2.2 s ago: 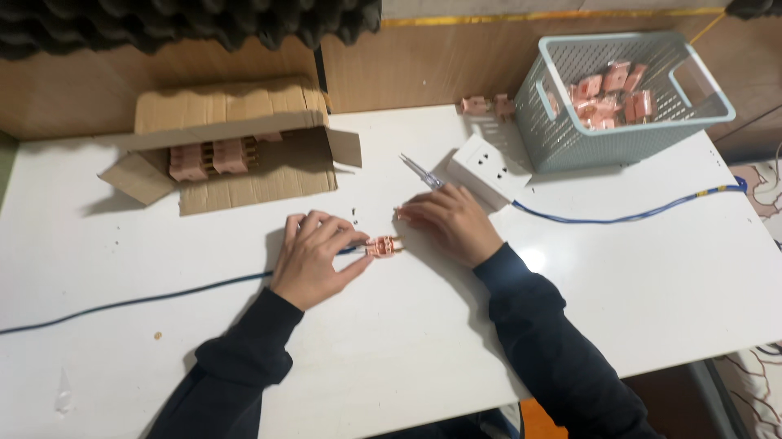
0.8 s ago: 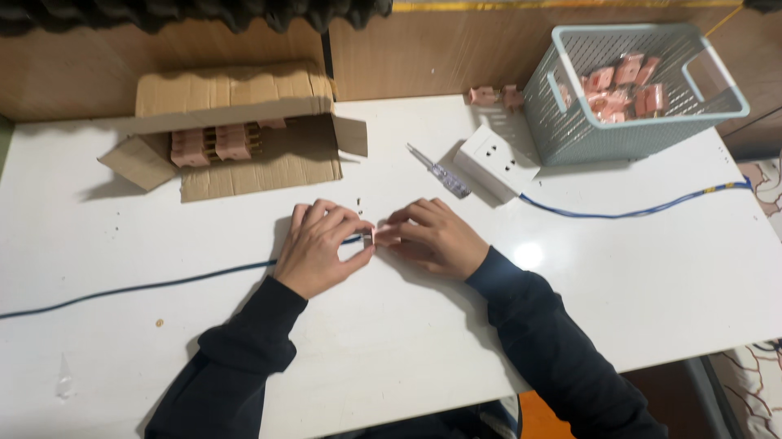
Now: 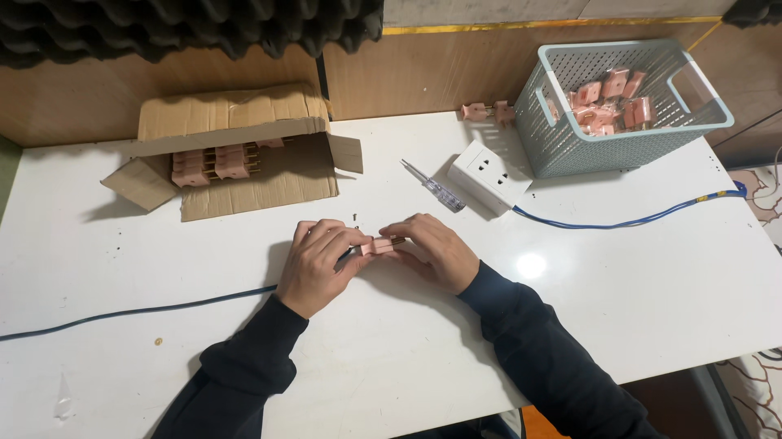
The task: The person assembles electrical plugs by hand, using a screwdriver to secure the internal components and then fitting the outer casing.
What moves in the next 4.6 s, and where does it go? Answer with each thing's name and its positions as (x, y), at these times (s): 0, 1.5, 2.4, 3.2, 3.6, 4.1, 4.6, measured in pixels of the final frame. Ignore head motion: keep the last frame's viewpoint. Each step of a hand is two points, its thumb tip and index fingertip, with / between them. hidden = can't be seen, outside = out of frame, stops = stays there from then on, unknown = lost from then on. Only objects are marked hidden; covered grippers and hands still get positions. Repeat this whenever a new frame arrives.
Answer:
pink two-pin plug on dark cable: (378, 248) (375, 245) (334, 209) (362, 233) (369, 232) (339, 211) (337, 208)
left hand: (373, 256)/(368, 241) (366, 242)/(373, 238) (333, 216)/(326, 220) (368, 239)/(363, 246) (368, 243)/(364, 247) (338, 217)/(335, 200) (342, 221)/(331, 202)
right hand: (386, 254)/(380, 234) (379, 244)/(384, 240) (360, 229)/(362, 224) (372, 235)/(371, 230) (373, 235)/(377, 215) (367, 219)/(364, 210) (360, 220)/(363, 215)

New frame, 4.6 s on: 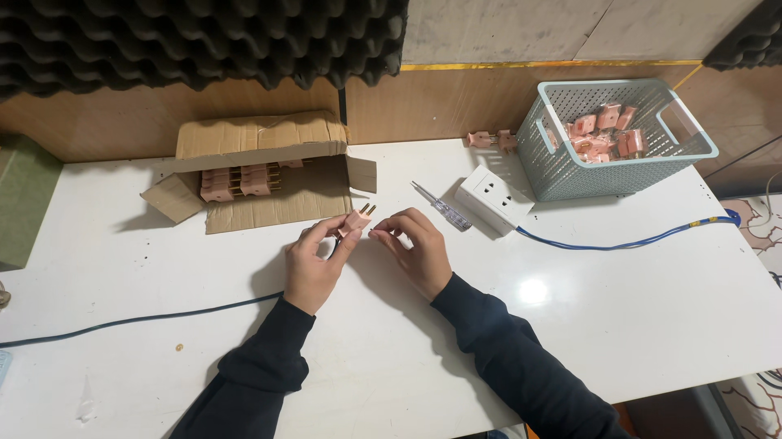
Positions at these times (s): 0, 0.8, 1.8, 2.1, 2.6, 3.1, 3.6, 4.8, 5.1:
pink two-pin plug on dark cable: (354, 223) (370, 231) (369, 233) (365, 231) (355, 223) (350, 216) stops
clear-handled screwdriver: (442, 207) (442, 207) (442, 207) (442, 207) (432, 214) (400, 243) stops
left hand: (359, 235)/(349, 218) (364, 250)/(365, 228) (367, 246)/(367, 232) (368, 242)/(363, 228) (356, 235)/(348, 223) (348, 229)/(345, 218) (348, 231)/(345, 220) (347, 232)/(336, 225) (347, 235)/(334, 224)
right hand: (374, 235)/(378, 231) (373, 240)/(378, 237) (376, 239)/(380, 217) (385, 233)/(390, 205) (441, 227)/(444, 215) (406, 255)/(408, 245) (407, 257)/(398, 246) stops

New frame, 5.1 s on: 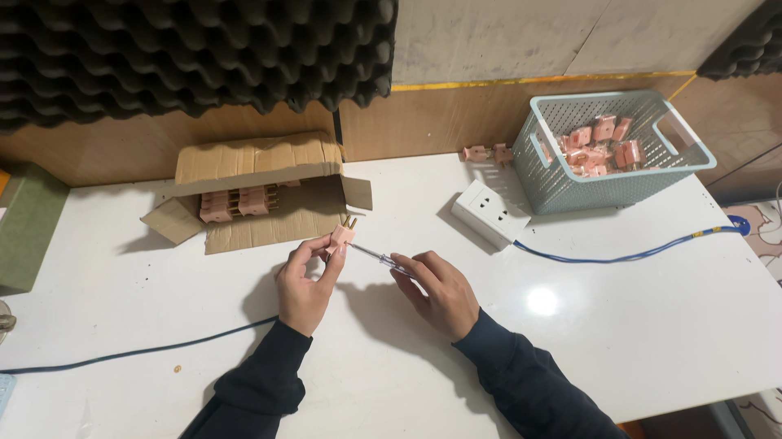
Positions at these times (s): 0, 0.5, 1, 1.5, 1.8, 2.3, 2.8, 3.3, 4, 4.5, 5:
pink two-pin plug on dark cable: (342, 238) (344, 241) (347, 247) (367, 266) (369, 268) (370, 269) (368, 267) (366, 264) (372, 265) (362, 256) (361, 244)
clear-handled screwdriver: (390, 262) (391, 264) (392, 266) (395, 267) (401, 269) (398, 267) (396, 269) (398, 271) (400, 278) (400, 273) (417, 231)
left hand: (343, 251)/(331, 240) (346, 253)/(336, 247) (348, 256)/(342, 255) (361, 269)/(361, 274) (363, 270)/(362, 276) (361, 270)/(361, 278) (361, 267)/(361, 275) (357, 266)/(359, 274) (365, 270)/(364, 273) (351, 267)/(349, 265) (354, 259)/(348, 255)
right hand: (401, 272)/(393, 257) (397, 277)/(399, 263) (393, 274)/(397, 266) (402, 267)/(395, 268) (398, 275)/(404, 268) (409, 264)/(400, 266) (407, 263)/(393, 270) (392, 287)/(395, 268) (407, 275)/(398, 286) (411, 278)/(400, 298) (439, 244)/(425, 231)

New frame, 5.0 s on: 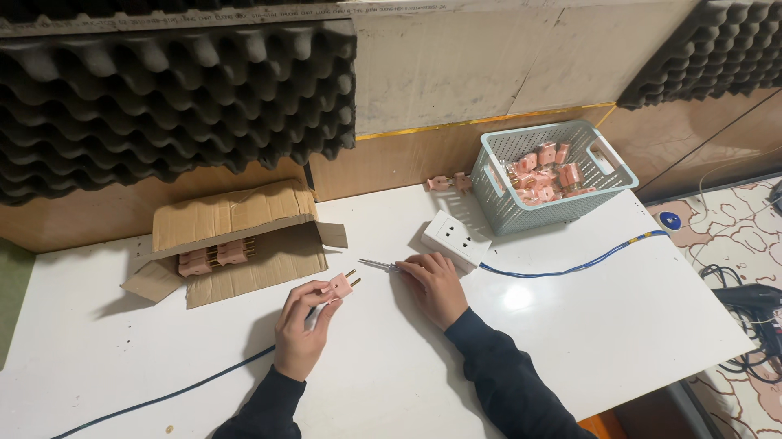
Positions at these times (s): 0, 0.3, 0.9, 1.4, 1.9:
pink two-pin plug on dark cable: (340, 287) (337, 286) (316, 288) (351, 338) (360, 337)
white socket box with blue wire: (456, 240) (455, 239) (391, 315) (372, 340) (379, 336)
left hand: (334, 301)/(328, 299) (329, 300)/(323, 289) (313, 301)/(306, 288) (342, 340)/(353, 338) (365, 350)/(369, 311)
right hand: (411, 274)/(398, 264) (444, 251)/(466, 217) (395, 345)/(395, 288) (375, 368)/(367, 314) (374, 373)/(365, 315)

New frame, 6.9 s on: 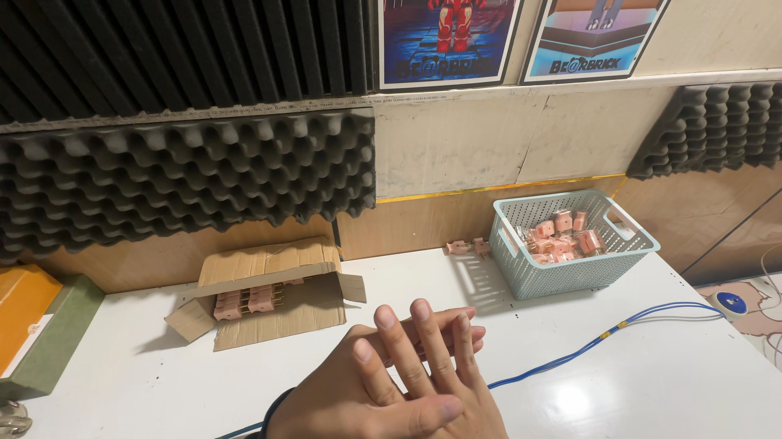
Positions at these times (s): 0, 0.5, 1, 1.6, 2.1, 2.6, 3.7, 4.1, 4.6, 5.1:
right hand: (375, 396)/(360, 347) (359, 410)/(344, 355) (419, 372)/(394, 334) (395, 333)/(401, 249) (381, 331)/(375, 281) (395, 335)/(378, 298) (385, 330)/(367, 280) (381, 325)/(359, 286) (392, 315)/(449, 219) (429, 306)/(451, 221)

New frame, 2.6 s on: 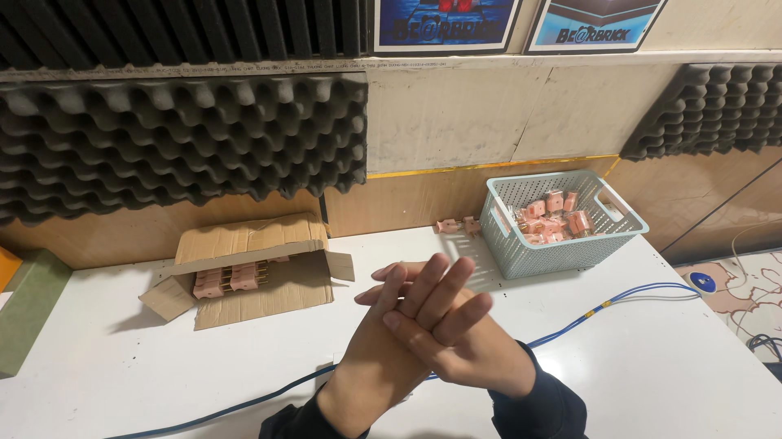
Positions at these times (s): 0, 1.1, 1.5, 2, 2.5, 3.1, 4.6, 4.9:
left hand: (449, 324)/(493, 300) (461, 327)/(466, 264) (451, 321)/(464, 271) (475, 320)/(495, 256) (463, 339)/(452, 208) (426, 360)/(402, 268) (443, 311)/(439, 249) (434, 303)/(445, 260)
right hand: (393, 319)/(374, 278) (381, 312)/(363, 260) (378, 308)/(354, 266) (391, 298)/(453, 196) (435, 290)/(456, 198) (362, 338)/(341, 304) (380, 311)/(354, 264) (377, 304)/(359, 272)

